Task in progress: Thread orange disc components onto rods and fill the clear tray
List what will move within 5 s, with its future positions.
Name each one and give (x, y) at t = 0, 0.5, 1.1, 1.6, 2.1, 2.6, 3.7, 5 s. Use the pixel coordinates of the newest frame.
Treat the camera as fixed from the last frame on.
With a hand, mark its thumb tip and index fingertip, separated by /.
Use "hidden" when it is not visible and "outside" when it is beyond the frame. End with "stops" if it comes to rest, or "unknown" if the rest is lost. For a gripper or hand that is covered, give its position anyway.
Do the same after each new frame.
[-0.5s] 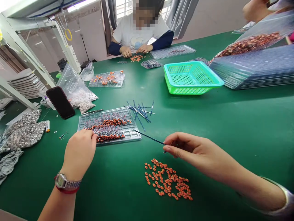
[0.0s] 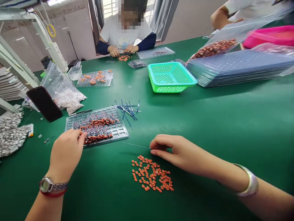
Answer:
thin dark blue rod strip: (137, 145) (142, 141) (142, 143) (145, 144) (141, 148) (142, 147) (140, 151) (137, 162)
left hand: (84, 134)/(84, 138) (87, 131)/(85, 132) (89, 131)/(87, 132) stops
right hand: (152, 150)/(154, 154) (155, 151)/(162, 160) (155, 154)/(164, 162) (157, 155)/(167, 164) (157, 155)/(162, 162) (158, 155)/(165, 163) (157, 156)/(163, 164) (159, 161)/(159, 169)

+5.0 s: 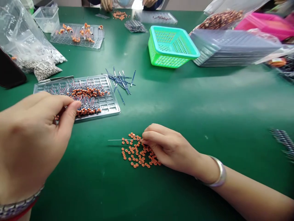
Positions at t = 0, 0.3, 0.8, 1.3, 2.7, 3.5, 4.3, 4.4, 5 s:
thin dark blue rod strip: (124, 140) (139, 121) (129, 148) (122, 67) hidden hidden hidden hidden hidden
wide strip of dark pin components: (284, 143) (284, 143) hidden hidden outside (120, 126) (138, 158) (141, 167) (176, 158)
right hand: (148, 137)/(147, 146) (155, 135)/(156, 142) (152, 155)/(151, 165) (127, 84)/(128, 97) outside (184, 116)/(147, 112) unknown

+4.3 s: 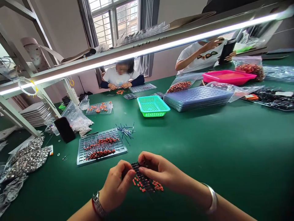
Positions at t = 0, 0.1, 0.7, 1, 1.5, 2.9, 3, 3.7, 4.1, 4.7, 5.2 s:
wide strip of dark pin components: (143, 177) (146, 183) (180, 186) (185, 192) (182, 185) (184, 188) (183, 188) (182, 186) (183, 188) (182, 189) (181, 188)
left hand: (134, 171)/(132, 175) (134, 170)/(130, 176) (130, 161)/(129, 168) (134, 166)/(133, 173) (134, 166)/(134, 172) stops
right hand: (137, 170)/(141, 169) (136, 171)/(140, 170) (157, 167)/(168, 175) (164, 176)/(175, 182) (163, 168)/(168, 175) (163, 170)/(170, 178) (162, 171)/(169, 178) (162, 170)/(169, 176) stops

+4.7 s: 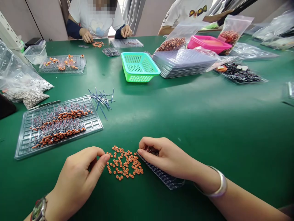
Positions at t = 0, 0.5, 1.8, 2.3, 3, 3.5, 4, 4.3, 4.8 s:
wide strip of dark pin components: (162, 174) (161, 173) (160, 180) (158, 207) (161, 155) (159, 164) (160, 165) (159, 164) (163, 170)
left hand: (106, 158)/(106, 164) (104, 157)/(104, 162) (113, 166)/(114, 166) (127, 188)/(129, 192) (75, 131)/(72, 136) (84, 138)/(81, 137) (79, 134)/(78, 128) (78, 132)/(79, 128) (75, 130)/(76, 124)
right hand: (138, 152)/(146, 158) (137, 152)/(145, 157) (135, 157)/(146, 165) (135, 191)/(146, 188) (147, 132)/(148, 138) (138, 147)/(145, 151) (138, 149)/(145, 154) (138, 148)/(145, 153) (140, 155)/(149, 158)

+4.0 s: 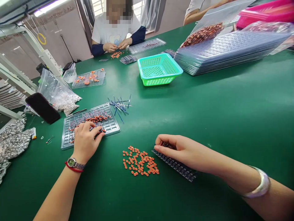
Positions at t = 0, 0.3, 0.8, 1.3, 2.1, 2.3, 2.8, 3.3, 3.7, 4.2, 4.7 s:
wide strip of dark pin components: (175, 165) (174, 164) (179, 170) (178, 171) (176, 171) stops
left hand: (102, 133)/(101, 129) (101, 131)/(102, 128) (99, 130)/(100, 125) stops
right hand: (152, 148)/(161, 154) (152, 147)/(161, 153) (156, 154)/(165, 158) (156, 155)/(166, 159) (155, 155)/(165, 159) (155, 155)/(165, 159) (155, 156)/(165, 160) (155, 156)/(166, 160) (156, 156)/(166, 161) (159, 157)/(167, 164) (158, 155)/(162, 162)

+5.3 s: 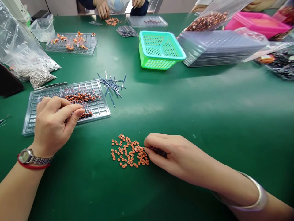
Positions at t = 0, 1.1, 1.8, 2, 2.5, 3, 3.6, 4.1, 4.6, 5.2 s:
wide strip of dark pin components: (160, 153) (181, 197) (168, 152) (167, 155) (159, 154) (157, 150) (158, 150) (157, 150) hidden hidden
left hand: (80, 113)/(82, 109) (145, 165)/(148, 172) (80, 115)/(76, 119) (81, 116)/(77, 116) (80, 117)/(79, 115) (83, 119)/(83, 116) (82, 119)/(83, 115) (81, 119)/(83, 115) (83, 120)/(85, 116) (106, 133)/(106, 131)
right hand: (147, 147)/(158, 158) (160, 169)/(150, 165) (151, 130)/(151, 137) (148, 137)/(148, 142) (143, 138)/(150, 145) (139, 137)/(148, 143) (140, 138)/(150, 145) (138, 139)/(149, 145) (139, 140)/(149, 149) (140, 142)/(149, 152)

